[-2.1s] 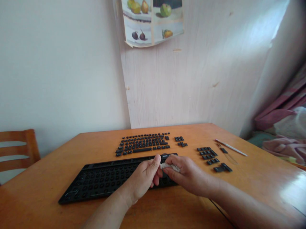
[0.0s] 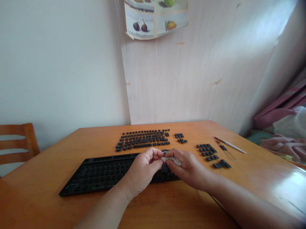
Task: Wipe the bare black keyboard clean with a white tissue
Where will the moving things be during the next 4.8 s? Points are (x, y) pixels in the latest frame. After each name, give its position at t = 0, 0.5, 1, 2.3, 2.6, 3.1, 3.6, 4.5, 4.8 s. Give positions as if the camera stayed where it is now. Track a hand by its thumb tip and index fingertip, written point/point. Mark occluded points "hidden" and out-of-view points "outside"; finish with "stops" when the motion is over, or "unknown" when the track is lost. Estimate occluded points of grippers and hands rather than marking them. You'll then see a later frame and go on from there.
crumpled white tissue: (171, 160) (171, 161) (172, 161) (172, 157) (165, 156) (162, 156) (164, 157) (158, 157) (159, 156)
left hand: (165, 161)/(165, 158) (163, 164)/(165, 167) (166, 164)/(166, 170) (143, 152)/(143, 154) (144, 154)/(144, 156) (147, 154)/(145, 155) stops
right hand: (168, 163)/(165, 162) (166, 163)/(166, 164) (168, 164)/(167, 164) (168, 159)/(168, 161) (163, 157)/(163, 159) (162, 157)/(163, 158) (163, 160)/(162, 162) (158, 160)/(158, 161) (159, 160)/(158, 164)

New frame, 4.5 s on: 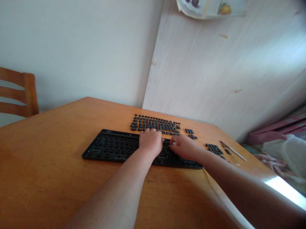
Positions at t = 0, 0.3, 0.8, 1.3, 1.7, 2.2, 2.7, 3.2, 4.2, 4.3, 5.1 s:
crumpled white tissue: (174, 144) (175, 144) (177, 143) (174, 143) (180, 148) (182, 151) (184, 155) (182, 159) (186, 158) (190, 157) (183, 161)
right hand: (174, 146)/(172, 148) (174, 147)/(173, 150) (172, 143)/(172, 144) (172, 146)/(170, 148) (176, 151)/(175, 152) (180, 155)/(178, 155) (182, 159)/(178, 160) (182, 163)/(176, 164) (186, 161)/(185, 163) (188, 161)/(187, 163) (183, 164)/(179, 166)

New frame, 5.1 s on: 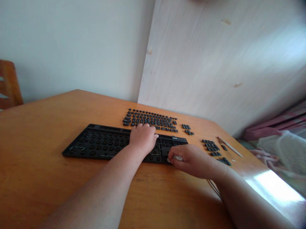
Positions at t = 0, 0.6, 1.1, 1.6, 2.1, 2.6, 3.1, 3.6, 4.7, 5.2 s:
crumpled white tissue: (177, 158) (184, 157) (183, 153) (181, 144) (183, 137) (182, 138) (180, 137) (172, 134) (156, 137) (155, 137)
left hand: (158, 136)/(153, 135) (158, 136)/(153, 135) (157, 135)/(153, 136) (158, 136)/(153, 135) (158, 136)/(153, 136) (155, 133)/(153, 136) (146, 134)/(147, 135) (148, 136)/(147, 134) (145, 134)/(146, 134) (142, 132)/(144, 133)
right hand: (176, 161)/(172, 163) (184, 160)/(181, 163) (182, 159)/(178, 160) (178, 146)/(177, 148) (178, 136)/(177, 138) (178, 138)/(177, 139) (178, 138)/(178, 139) (169, 136)/(169, 138) (157, 141)/(153, 142) (155, 140)/(153, 141)

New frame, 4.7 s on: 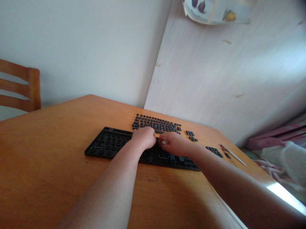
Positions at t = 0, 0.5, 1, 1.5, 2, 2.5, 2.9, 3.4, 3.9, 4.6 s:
crumpled white tissue: (164, 142) (163, 141) (159, 141) (151, 139) (157, 140) (165, 138) (160, 139) (161, 143) (163, 150) (166, 154)
left hand: (153, 138)/(154, 139) (151, 136)/(152, 137) (148, 129)/(150, 131) (147, 126)/(148, 128) (148, 126)/(148, 128) (149, 128)/(149, 129) (150, 128)/(150, 130) (151, 129)/(150, 131) stops
right hand: (164, 145)/(161, 146) (163, 144)/(161, 145) (161, 144)/(157, 144) (153, 142)/(151, 144) (157, 144)/(155, 145) (160, 140)/(159, 138) (160, 143)/(157, 142) (162, 145)/(157, 147) (165, 150)/(161, 152) (168, 156)/(162, 159)

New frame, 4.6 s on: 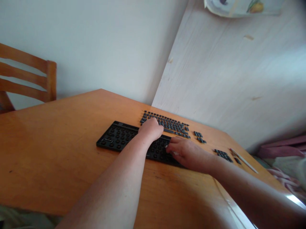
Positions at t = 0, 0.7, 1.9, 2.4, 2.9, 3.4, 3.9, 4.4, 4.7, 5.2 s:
crumpled white tissue: (174, 153) (174, 148) (171, 153) (178, 143) (177, 150) (190, 145) (200, 143) (188, 139) (173, 128) (165, 123)
left hand: (160, 128)/(158, 129) (160, 128)/(158, 129) (160, 129)/(159, 129) (160, 128)/(159, 129) (160, 129)/(159, 130) (165, 122)/(165, 126) (188, 132)/(198, 137) (191, 121)/(192, 126) (182, 113)/(173, 115) (173, 122)/(165, 122)
right hand: (176, 154)/(170, 157) (175, 152)/(170, 149) (172, 155)/(167, 157) (178, 147)/(172, 147) (179, 154)/(173, 154) (184, 138)/(183, 140) (195, 136)/(189, 135) (192, 145)/(189, 125) (191, 135)/(184, 137) (183, 139)/(180, 142)

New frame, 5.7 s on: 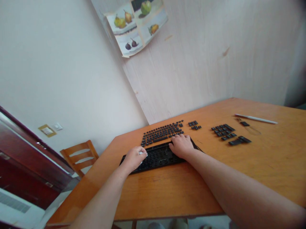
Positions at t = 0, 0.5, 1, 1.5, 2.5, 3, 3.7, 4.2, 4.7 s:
crumpled white tissue: (142, 154) (145, 153) (145, 153) (147, 153) (147, 155) (145, 160) (156, 158) (153, 159) (149, 157)
left hand: (147, 154)/(146, 156) (149, 154)/(149, 156) (147, 154)/(147, 155) (148, 155)/(149, 156) (149, 158)/(150, 159) (149, 159)/(149, 162) (160, 158)/(160, 160) (159, 159)/(158, 160) (152, 160)/(151, 161)

